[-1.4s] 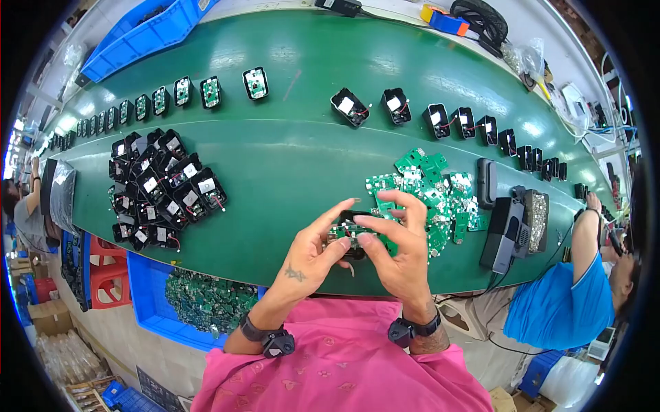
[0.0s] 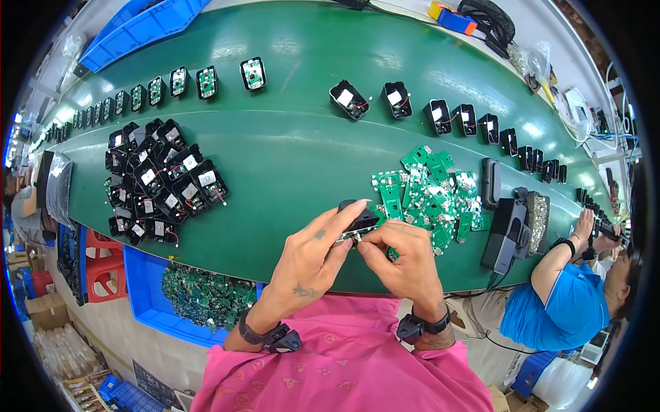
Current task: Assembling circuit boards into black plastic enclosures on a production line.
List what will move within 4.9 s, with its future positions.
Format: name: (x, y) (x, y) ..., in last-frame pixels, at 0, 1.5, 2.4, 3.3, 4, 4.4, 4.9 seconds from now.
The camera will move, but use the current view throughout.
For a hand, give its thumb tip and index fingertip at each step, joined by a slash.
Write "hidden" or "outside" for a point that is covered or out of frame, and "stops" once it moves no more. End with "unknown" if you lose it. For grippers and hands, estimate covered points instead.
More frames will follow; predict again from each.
black plastic enclosure: (356, 218) (346, 211) (345, 212) (350, 210) (349, 198) stops
green circuit board: (355, 234) (352, 235) (345, 210) (350, 211) (349, 199) (348, 202) (343, 200)
left hand: (346, 241)/(358, 201) (331, 230)/(337, 199) (337, 210)/(333, 186) (340, 205)/(345, 183) (340, 194)/(343, 172) (340, 195)/(347, 177) (335, 197)/(338, 172)
right hand: (364, 247)/(368, 247) (351, 237)/(354, 246) (350, 218)/(356, 181) (358, 213)/(355, 171) (358, 207)/(353, 168) (363, 208)/(354, 176) (352, 211)/(356, 169)

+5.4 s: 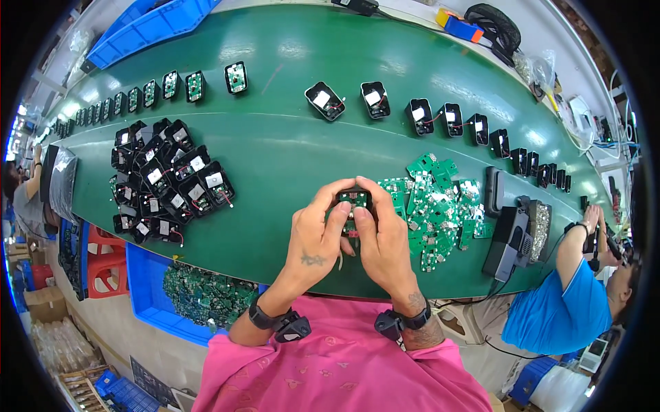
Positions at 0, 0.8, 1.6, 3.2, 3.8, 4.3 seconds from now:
black plastic enclosure: (354, 209) (365, 218) (266, 86) (249, 83) stops
green circuit board: (354, 209) hidden (266, 85) (249, 82) stops
black plastic enclosure: (325, 101) (325, 101) (325, 101) (340, 218) (356, 218) (366, 225)
green circuit board: hidden hidden hidden (392, 222) (362, 231) (371, 227)
left hand: (347, 203)/(352, 183) (346, 221)/(354, 197) (258, 82)/(250, 75) (350, 225)/(360, 222) (361, 245)/(350, 192) (368, 234)/(367, 199)
right hand: (360, 210)/(362, 180) (354, 230)/(367, 190) (411, 215)/(411, 202) (406, 227)/(401, 222) (373, 232)/(381, 221) (371, 237)/(368, 229)

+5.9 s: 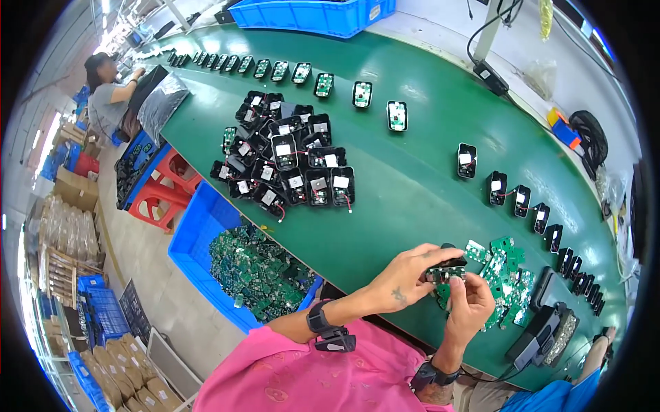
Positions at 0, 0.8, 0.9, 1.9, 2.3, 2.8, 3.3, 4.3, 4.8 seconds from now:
black plastic enclosure: (448, 265) (469, 264) (470, 264) (467, 260) (468, 231) (459, 128) stops
green circuit board: (445, 274) (465, 273) (466, 273) (467, 259) (464, 230) (469, 181) (468, 129) stops
black plastic enclosure: (466, 161) (466, 161) (466, 161) (466, 161) (466, 161) (466, 161) (488, 212) (493, 225) (495, 231)
green circuit board: (477, 252) (477, 252) (477, 252) (477, 252) (477, 252) (471, 251) (486, 241) (473, 236) (471, 245)
left hand: (432, 284)/(458, 251) (421, 272)/(447, 247) (421, 273)/(447, 248) (433, 256)/(441, 242) (434, 212)/(444, 200) (439, 152)/(441, 114) (478, 222)/(486, 210) (480, 256)/(480, 204) (477, 246)/(485, 210)
right hand: (458, 277)/(462, 277) (442, 279)/(441, 287) (442, 279)/(441, 287) (442, 260)/(450, 240) (451, 254)/(460, 237) (469, 262)/(474, 244) (500, 243)/(502, 237) (485, 239)/(482, 247) (487, 242)/(483, 251)

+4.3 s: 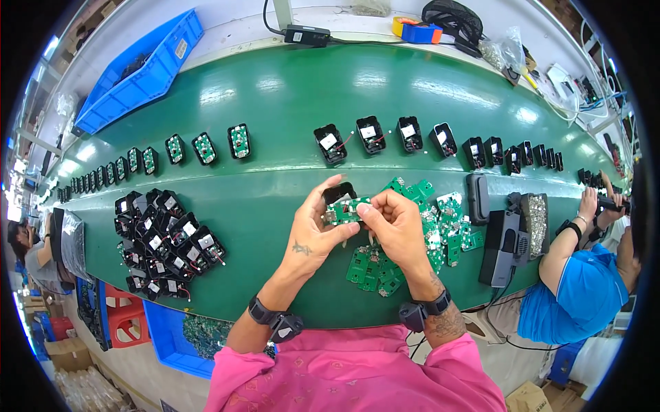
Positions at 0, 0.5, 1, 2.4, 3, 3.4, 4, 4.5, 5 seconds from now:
black plastic enclosure: (340, 201) (347, 207) (345, 204) (346, 206) (340, 201) (335, 206) (344, 208) (343, 215) (341, 220)
left hand: (361, 229)/(337, 174) (354, 220)/(344, 177) (350, 219)/(344, 180) (342, 227)/(354, 187) (347, 224)/(338, 180) (346, 226)/(346, 185) (340, 216)/(343, 179) (340, 205)/(340, 187) (338, 209)/(340, 194)
right hand: (361, 206)/(366, 213) (364, 208)/(368, 217) (361, 213)/(369, 200) (360, 229)/(365, 229) (365, 209)/(366, 210) (366, 210)/(373, 223) (358, 214)/(366, 227) (355, 209)/(354, 186) (349, 211)/(345, 188)

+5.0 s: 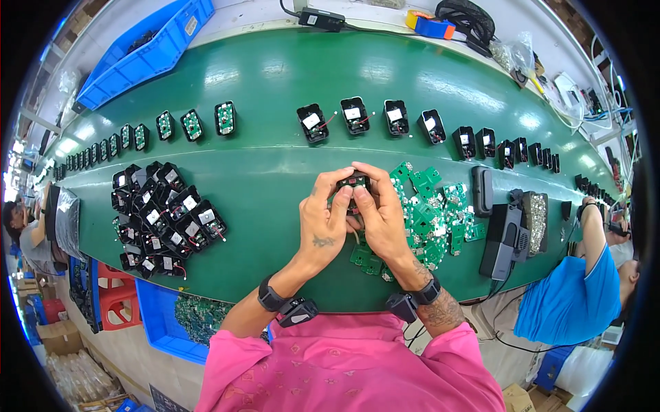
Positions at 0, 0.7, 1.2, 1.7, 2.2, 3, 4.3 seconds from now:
black plastic enclosure: (353, 193) (261, 108) (242, 109) stops
green circuit board: (353, 191) (261, 107) (242, 108) stops
black plastic enclosure: (312, 123) (312, 123) (309, 137) (339, 188) (343, 182) (349, 183) (350, 186)
green circuit board: hidden hidden (375, 196) (372, 180) (347, 188) (353, 190) (354, 197)
left hand: (345, 188)/(347, 174) (253, 103)/(241, 85) (329, 153)/(319, 116) (363, 208)/(354, 170) (363, 208)/(341, 162) (352, 201)/(348, 164) (345, 209)/(359, 176)
right hand: (356, 191)/(353, 168) (364, 247)/(370, 225) (380, 194)/(377, 172) (371, 195)/(384, 158) (365, 200)/(361, 190) (368, 197)/(367, 194) (361, 208)/(365, 209)

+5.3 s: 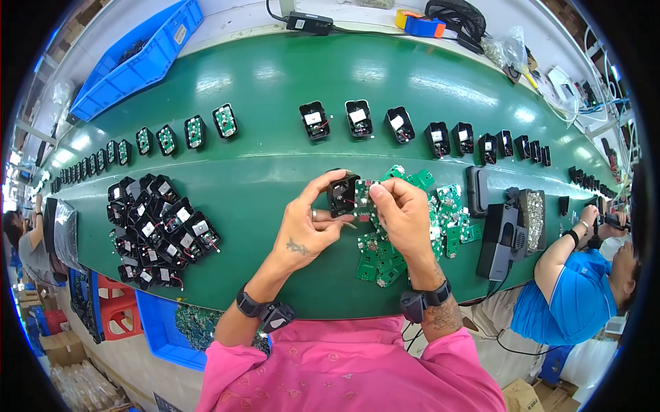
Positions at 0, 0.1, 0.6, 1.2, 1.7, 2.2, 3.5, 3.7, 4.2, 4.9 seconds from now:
black plastic enclosure: (343, 195) (343, 195) (338, 194) (346, 191) (338, 192) (340, 196) (337, 197) (290, 156) (255, 116) (243, 109)
green circuit board: (365, 200) (357, 211) (345, 215) (336, 211) (340, 200) (339, 197) (337, 194) (291, 156) (255, 115) (243, 108)
left hand: (343, 222)/(343, 174) (343, 220)/(342, 176) (338, 212)/(336, 180) (326, 210)/(342, 173) (329, 204)/(330, 168) (333, 197)/(332, 178) (330, 194)/(331, 176) (284, 153)/(286, 139) (249, 113)/(248, 101) (237, 110)/(235, 106)
right hand: (370, 189)/(368, 201) (363, 193)/(363, 208) (349, 216)/(352, 210) (344, 217)/(350, 211) (348, 210)/(355, 216) (346, 208)/(353, 190) (346, 194)/(344, 174) (373, 178)/(374, 162) (383, 202)/(398, 193) (382, 197)/(397, 187)

